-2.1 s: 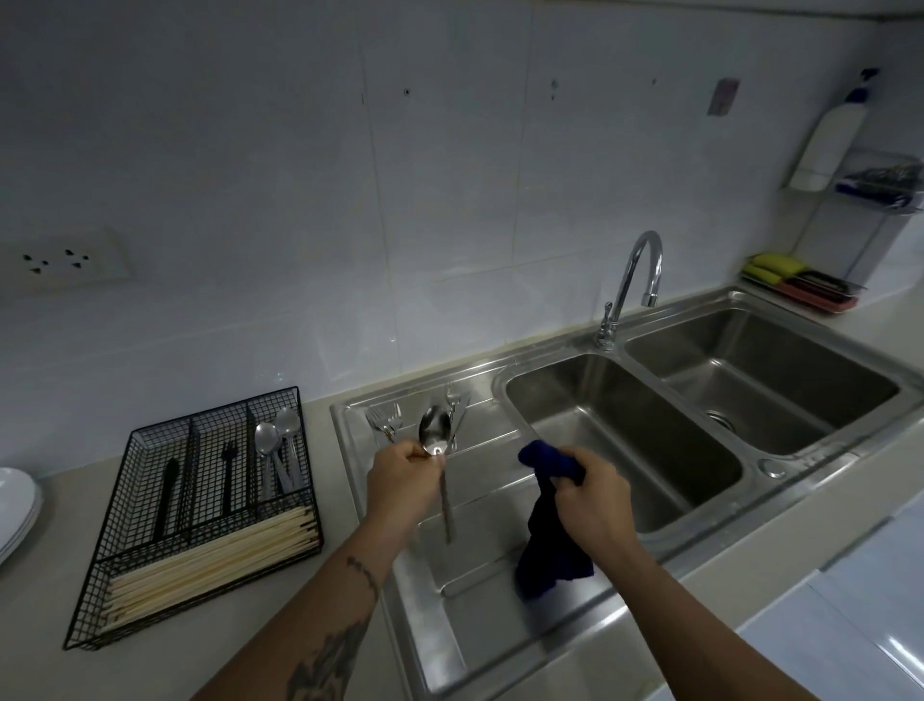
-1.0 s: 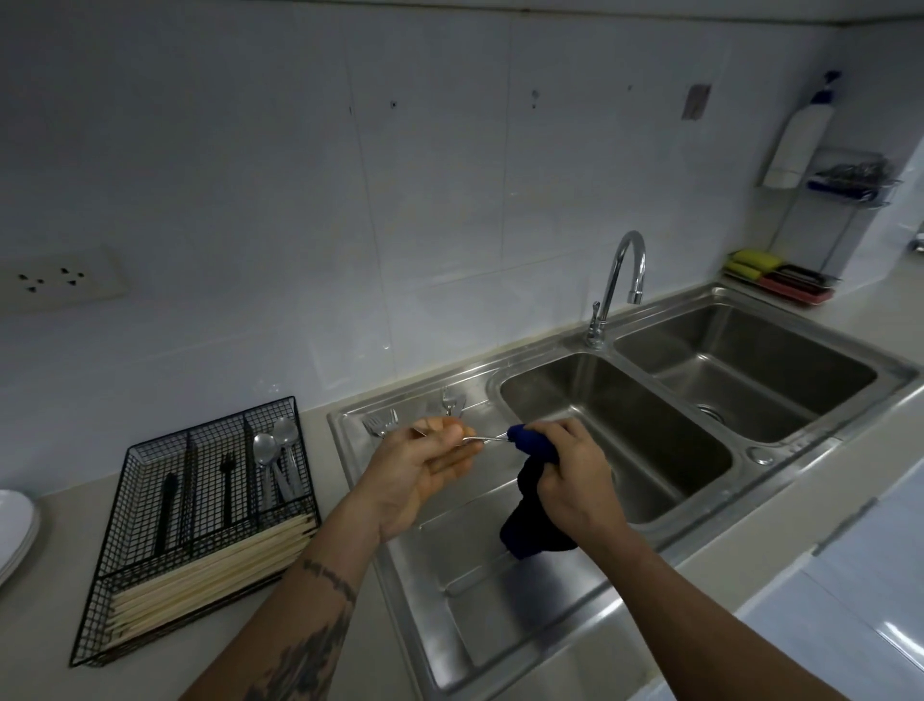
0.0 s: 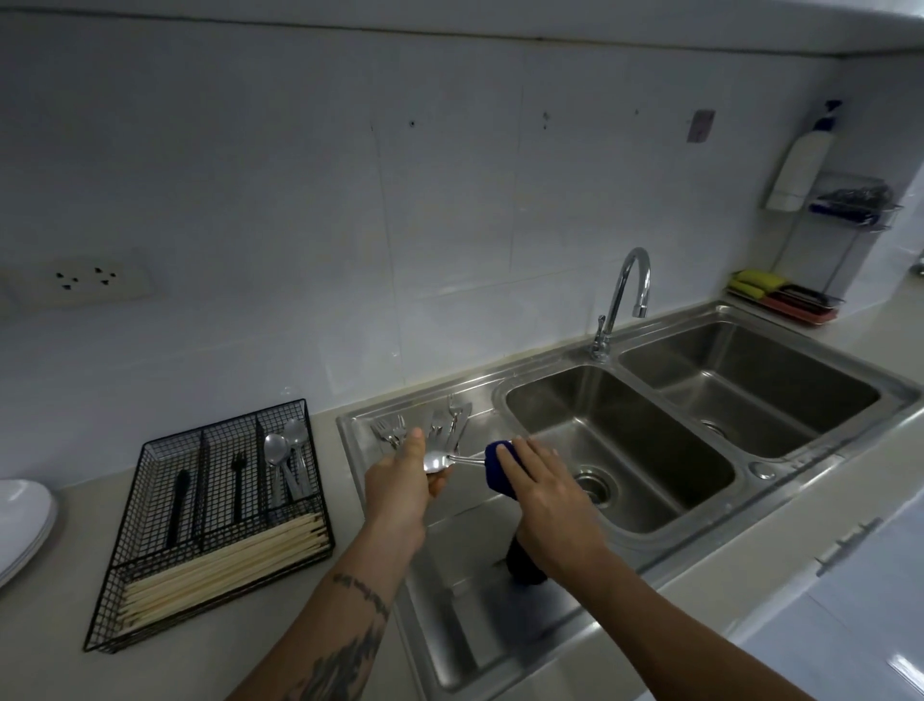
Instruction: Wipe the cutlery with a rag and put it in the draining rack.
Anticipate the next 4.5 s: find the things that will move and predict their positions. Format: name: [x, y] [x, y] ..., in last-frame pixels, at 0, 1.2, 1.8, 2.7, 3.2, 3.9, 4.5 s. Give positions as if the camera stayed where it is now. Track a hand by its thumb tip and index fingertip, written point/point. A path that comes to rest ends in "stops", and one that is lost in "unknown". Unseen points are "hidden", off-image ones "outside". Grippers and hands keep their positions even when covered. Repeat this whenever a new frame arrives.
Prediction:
dark blue rag: [504, 480] [423, 494] [429, 503] [464, 512] [488, 504] [489, 499] [509, 517]
metal spoon: [465, 461] [276, 459] [289, 442] [296, 459] stops
metal fork: [399, 437] [399, 437] [399, 437] [399, 437] [399, 437] [410, 419] [435, 455]
left hand: [418, 428]/[429, 445] [254, 444]/[260, 440] [290, 455]/[284, 421] [378, 476]/[394, 462] [407, 459]/[408, 466] [420, 452]/[416, 459] [425, 477]/[430, 480]
right hand: [522, 525]/[504, 450] [440, 524]/[414, 460] [434, 498]/[418, 452] [471, 501]/[473, 472] [488, 522]/[497, 469] [500, 528]/[485, 477] [522, 529]/[501, 486]

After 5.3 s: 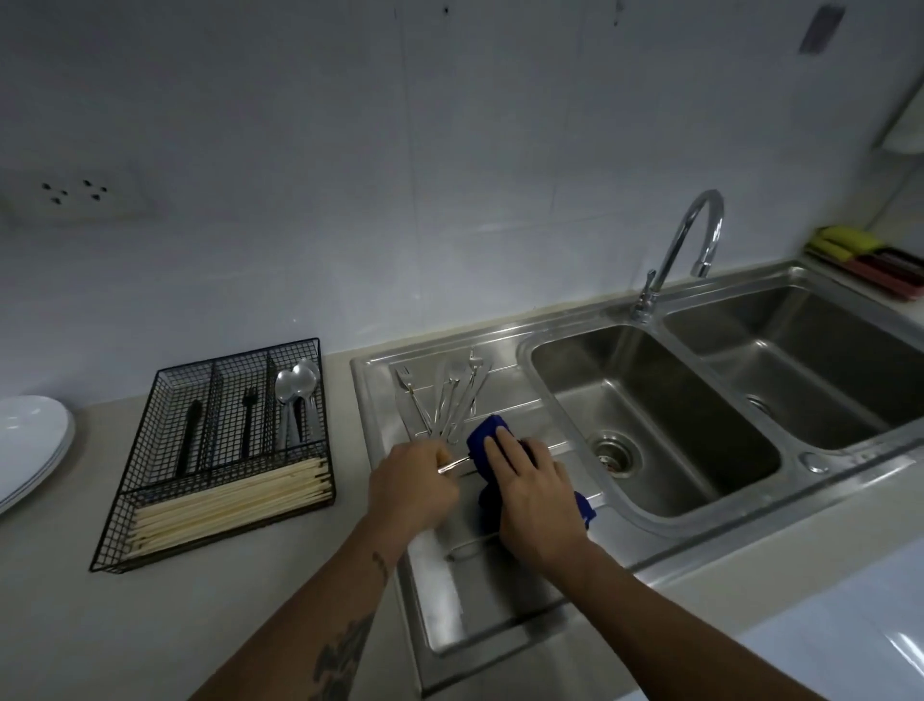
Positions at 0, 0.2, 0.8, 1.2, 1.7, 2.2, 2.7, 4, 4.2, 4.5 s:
dark blue rag: [491, 465] [502, 459] [471, 463] [498, 462] [521, 470] [493, 455] [500, 460] [444, 452] [410, 450] [390, 439]
metal fork: [453, 465] [453, 465] [448, 456] [448, 468] [462, 470] [464, 437] [459, 432] [365, 425] [302, 413] [242, 395]
left hand: [447, 475]/[453, 473] [445, 463]/[446, 460] [438, 464]/[456, 471] [449, 469]/[454, 479] [455, 468]/[459, 482] [467, 443]/[469, 435] [437, 433]/[446, 418] [334, 420]/[342, 416] [272, 405]/[282, 398] [219, 366]/[229, 374]
right hand: [501, 499]/[492, 435] [517, 500]/[506, 434] [498, 519]/[475, 450] [517, 512]/[498, 439] [535, 512]/[526, 454] [510, 482]/[503, 429] [518, 489]/[505, 425] [464, 484]/[440, 424] [439, 475]/[410, 421] [420, 453]/[387, 406]

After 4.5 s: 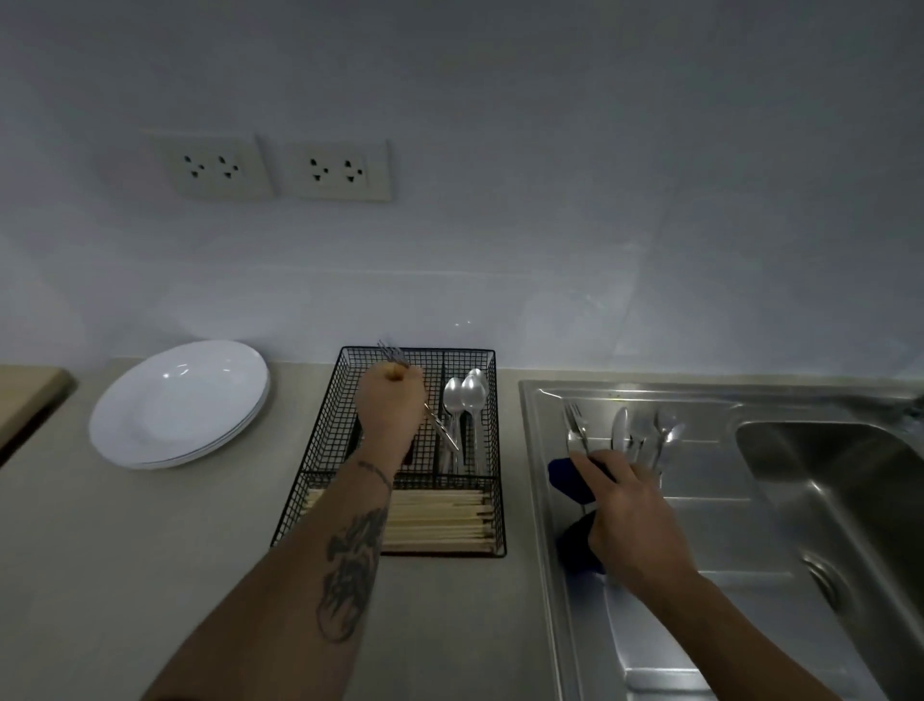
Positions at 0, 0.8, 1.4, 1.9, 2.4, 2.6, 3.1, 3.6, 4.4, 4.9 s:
dark blue rag: [575, 506] [630, 523] [688, 540] [692, 535] [686, 501] [706, 508] [727, 541] [782, 598] [759, 558] [761, 604]
metal fork: [424, 403] [431, 408] [410, 432] stops
metal fork: [580, 432] [580, 432] [580, 432] [588, 435] [612, 506] [639, 502] [651, 511] [660, 514] [677, 531] [636, 586]
left hand: [414, 371]/[421, 382] [432, 422]/[440, 412] [596, 467]/[599, 472] [608, 458]/[600, 458] [635, 501]/[642, 504] [639, 503]/[654, 516] [641, 516]/[657, 527] [663, 535]/[667, 546] [703, 542]/[687, 568] [721, 556]/[718, 575]
right hand: [608, 535]/[579, 465] [660, 535]/[637, 472] [729, 548]/[705, 492] [726, 531]/[701, 476] [703, 560]/[686, 486] [729, 577]/[714, 493] [761, 618]/[737, 523] [811, 639]/[795, 544] [773, 631]/[762, 543] [788, 619]/[776, 538]

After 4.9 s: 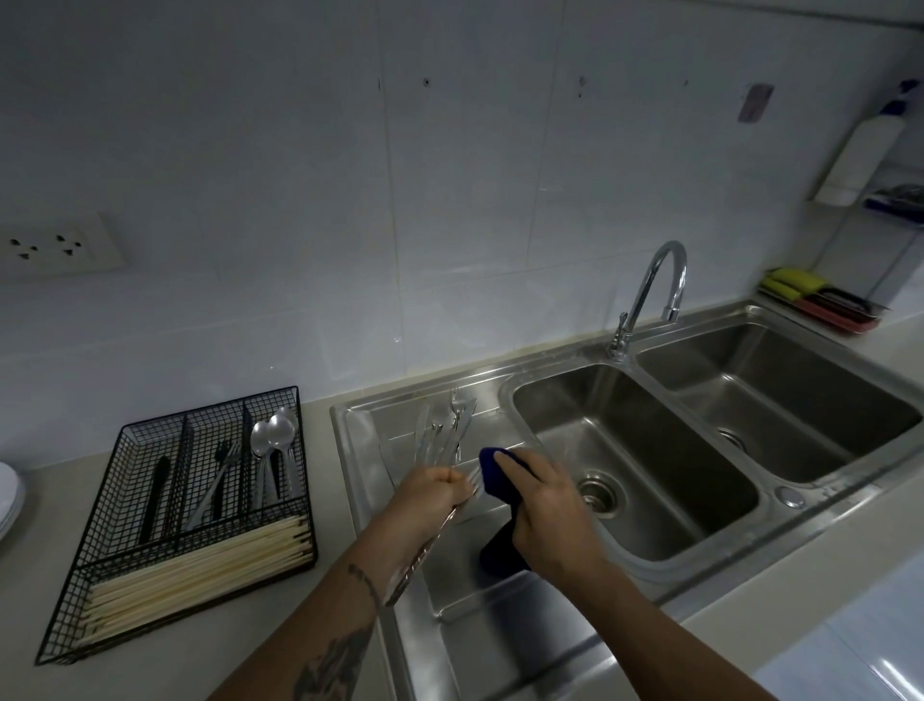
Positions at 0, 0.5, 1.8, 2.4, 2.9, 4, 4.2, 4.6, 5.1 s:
dark blue rag: [502, 506] [496, 446] [395, 466] [340, 528] [358, 526] [415, 515] [443, 506] [489, 493] [498, 485]
metal fork: [433, 538] [466, 452] [369, 475] [168, 522] [218, 452] [233, 450] [231, 476] stops
left hand: [470, 482]/[473, 498] [452, 443]/[451, 443] [358, 460]/[364, 462] [117, 461]/[157, 456] [237, 476]/[226, 447] [232, 485]/[237, 466] [278, 443]/[291, 431] [418, 462]/[429, 467] [435, 449]/[426, 437]
right hand: [521, 509]/[500, 454] [516, 475]/[496, 418] [437, 526]/[402, 455] [362, 541]/[325, 485] [370, 513]/[343, 466] [431, 501]/[409, 457] [461, 496]/[438, 452] [509, 475]/[480, 439] [517, 468]/[487, 439]

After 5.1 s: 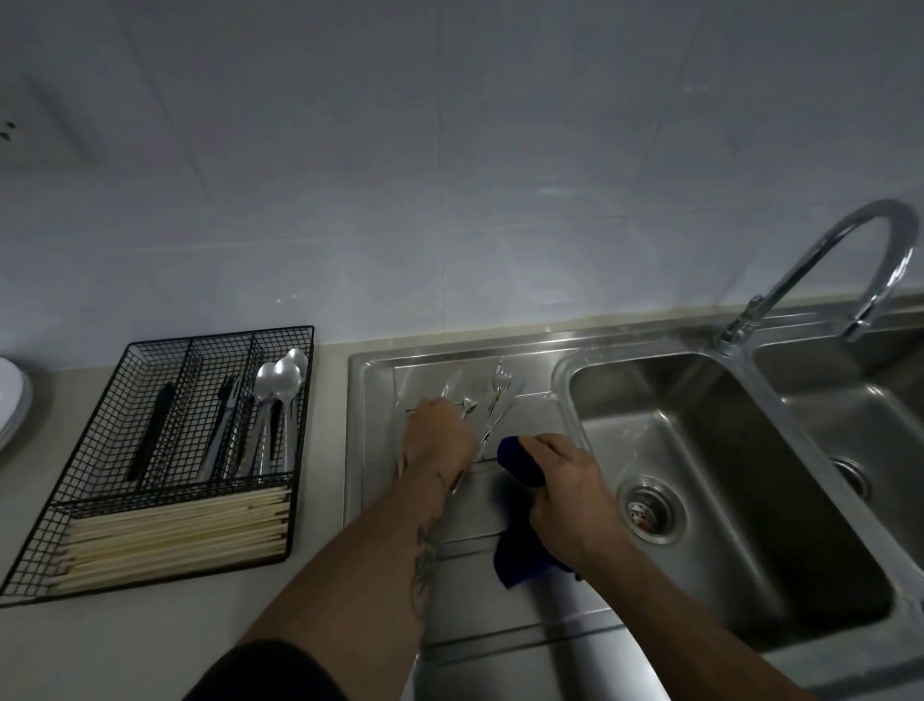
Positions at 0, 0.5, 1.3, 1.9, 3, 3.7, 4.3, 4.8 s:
dark blue rag: [521, 513] [507, 503] [413, 496] [425, 584] [480, 573] [440, 567] [442, 545] [405, 518]
metal fork: [465, 412] [443, 435] [369, 481] [373, 520] [404, 518] [401, 487] [388, 469] [370, 474]
left hand: [459, 435]/[452, 415] [438, 435]/[438, 440] [337, 501]/[366, 488] [345, 533]/[356, 547] [417, 506]/[410, 504] [385, 491]/[391, 478] [380, 455]/[374, 464] [359, 459]/[365, 468]
right hand: [551, 497]/[520, 448] [526, 491]/[496, 437] [447, 567]/[420, 475] [447, 577]/[432, 494] [512, 561]/[504, 485] [457, 578]/[444, 500] [461, 576]/[450, 489] [409, 582]/[403, 495]

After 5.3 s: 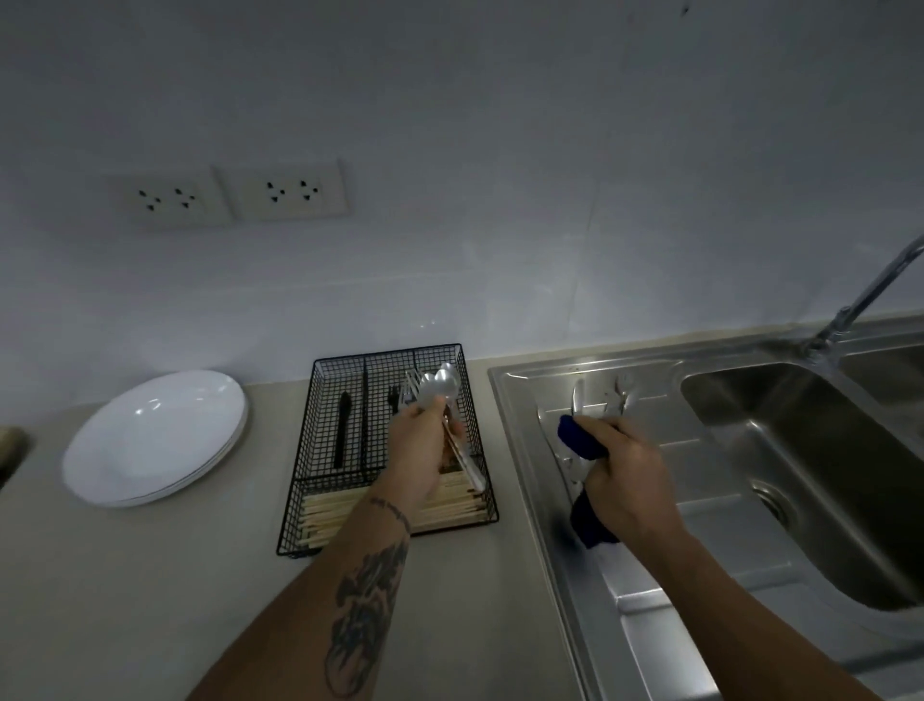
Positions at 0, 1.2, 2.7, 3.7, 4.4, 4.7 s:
dark blue rag: [586, 480] [691, 493] [703, 478] [708, 473] [630, 446] [674, 442]
metal fork: [448, 434] [391, 429] stops
metal fork: [622, 402] [622, 402] [622, 402] [626, 436] [602, 438] [621, 442]
left hand: [446, 398]/[456, 408] [616, 430]/[628, 438] [604, 437]/[591, 413] [622, 449]/[619, 427] [598, 458]/[611, 442] [598, 456]/[613, 455]
right hand: [606, 467]/[578, 421] [718, 479]/[690, 439] [718, 451]/[683, 420] [728, 454]/[697, 421] [658, 505]/[639, 432] [691, 496]/[678, 421]

